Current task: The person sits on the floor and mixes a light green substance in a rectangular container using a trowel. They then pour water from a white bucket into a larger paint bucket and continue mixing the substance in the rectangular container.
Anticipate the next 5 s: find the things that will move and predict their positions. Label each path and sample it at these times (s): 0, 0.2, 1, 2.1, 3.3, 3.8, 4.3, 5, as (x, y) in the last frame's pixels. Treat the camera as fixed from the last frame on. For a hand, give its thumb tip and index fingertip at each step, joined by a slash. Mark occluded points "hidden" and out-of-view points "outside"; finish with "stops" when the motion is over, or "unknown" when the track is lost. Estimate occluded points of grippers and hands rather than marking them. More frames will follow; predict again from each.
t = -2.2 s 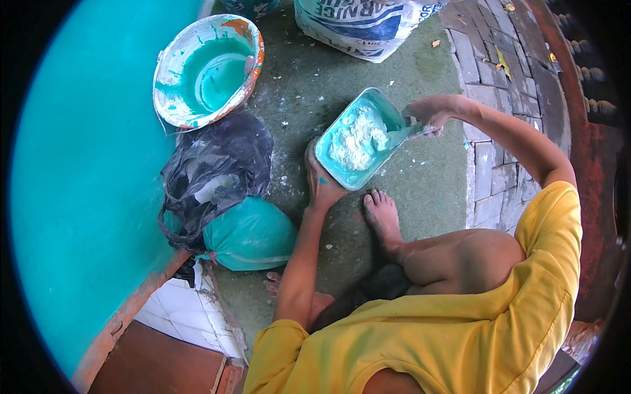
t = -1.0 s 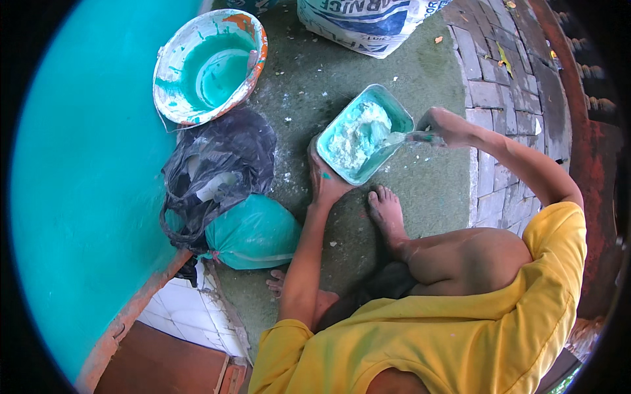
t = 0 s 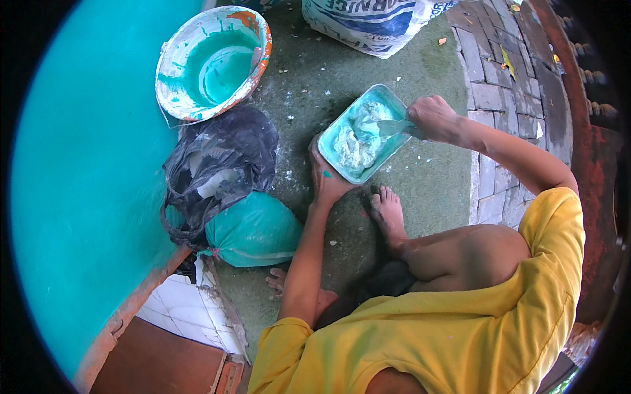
small green-stained trowel: (402, 127) (407, 126) (404, 122) (386, 152) (385, 145) (365, 138) (393, 110) (417, 122)
right hand: (407, 132)/(418, 122) (419, 133)/(430, 124) (433, 125)/(434, 124) (403, 153)/(409, 149) (399, 153)/(393, 142) (388, 145)/(376, 136) (416, 111)/(401, 103) (429, 125)/(434, 118)

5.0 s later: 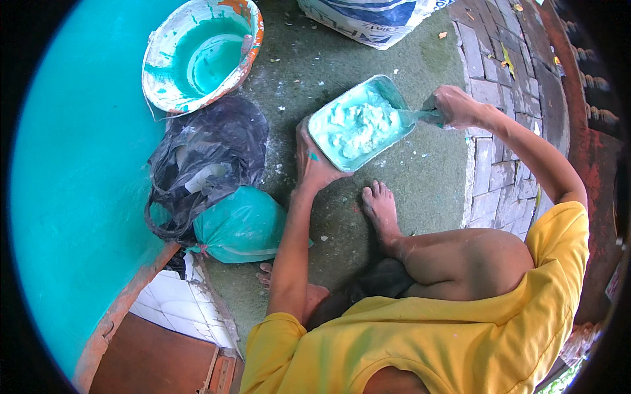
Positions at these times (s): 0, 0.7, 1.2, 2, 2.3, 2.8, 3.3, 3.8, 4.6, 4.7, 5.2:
small green-stained trowel: (414, 116) (407, 132) (383, 147) (393, 119) (394, 115) (380, 130) (402, 118) (382, 137) (400, 117) (404, 111) (408, 102)
right hand: (427, 120)/(432, 112) (411, 137)/(422, 133) (385, 149)/(397, 155) (400, 125)/(413, 125) (403, 118)/(416, 112) (395, 133)/(410, 127) (427, 121)/(431, 120) (403, 146)/(394, 134) (417, 117)/(418, 117) (425, 115)/(418, 103) (426, 107)/(428, 103)

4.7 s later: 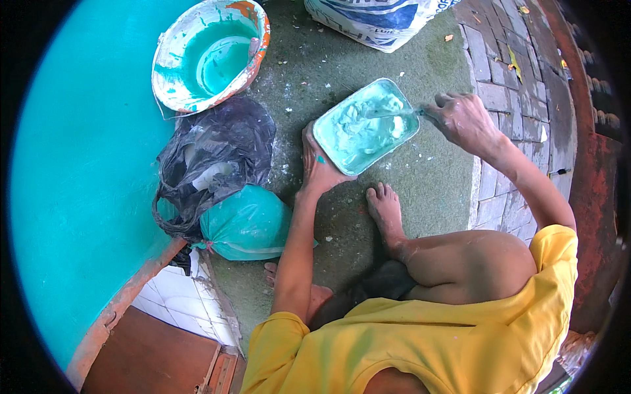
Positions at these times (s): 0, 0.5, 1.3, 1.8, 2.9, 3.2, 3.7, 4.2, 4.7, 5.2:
small green-stained trowel: (410, 113) (415, 105) (411, 133) (412, 133) (416, 124) (403, 120) (405, 97) (397, 130) (400, 136) (406, 120)
right hand: (431, 117)/(424, 106) (433, 110)/(435, 105) (422, 137)/(430, 135) (425, 136)/(429, 143) (429, 131)/(441, 129) (412, 122)/(426, 119) (421, 102)/(406, 88) (417, 140)/(406, 128) (420, 143)/(421, 135) (412, 120)/(426, 121)

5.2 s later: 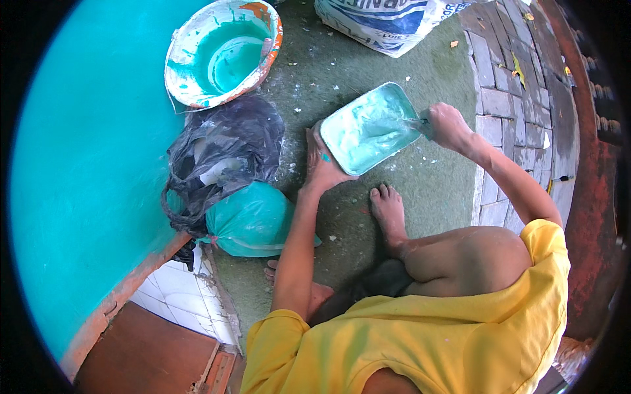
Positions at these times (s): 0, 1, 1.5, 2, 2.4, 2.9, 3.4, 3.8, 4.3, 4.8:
small green-stained trowel: (410, 123) (431, 123) (419, 134) (410, 132) (402, 143) (396, 153) (405, 145) (427, 132) (399, 124) (401, 139)
right hand: (416, 124)/(430, 125) (443, 124)/(448, 124) (432, 137)/(434, 133) (430, 133)/(423, 121) (414, 146)/(413, 142) (404, 155)/(409, 167) (418, 139)/(420, 156) (435, 134)/(446, 149) (400, 126)/(420, 127) (408, 139)/(420, 140)

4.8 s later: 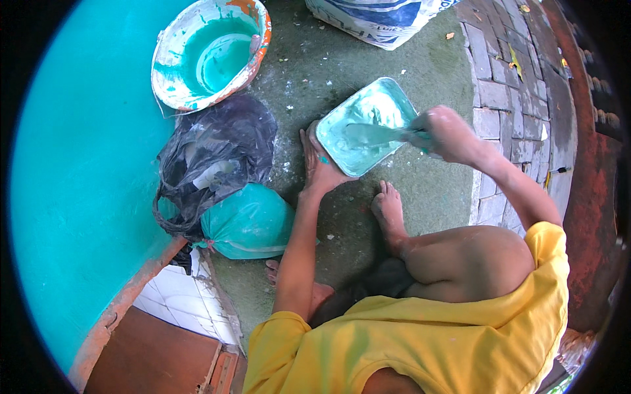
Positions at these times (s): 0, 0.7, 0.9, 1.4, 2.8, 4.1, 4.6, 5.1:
small green-stained trowel: (396, 135) (403, 139) (407, 123) (378, 129) (404, 129) hidden (354, 123) hidden
right hand: (404, 136)/(415, 136) (412, 138)/(428, 135) (416, 123)/(430, 123) (399, 139)/(386, 125) (417, 132)/(418, 125) (361, 159)/(361, 157) (376, 133)/(375, 130) (357, 145)/(360, 139)

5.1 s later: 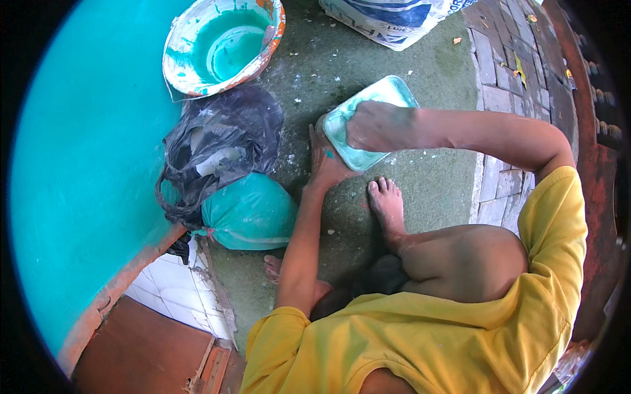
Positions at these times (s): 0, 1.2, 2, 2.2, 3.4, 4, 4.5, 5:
small green-stained trowel: hidden hidden hidden hidden hidden (359, 107) (413, 86) (430, 125)
right hand: (364, 140)/(366, 134) (373, 143)/(372, 139) (371, 149)/(368, 145) (382, 131)/(380, 127) (366, 158)/(369, 160) (374, 105)/(374, 105) (427, 88)/(429, 87) (437, 132)/(441, 133)

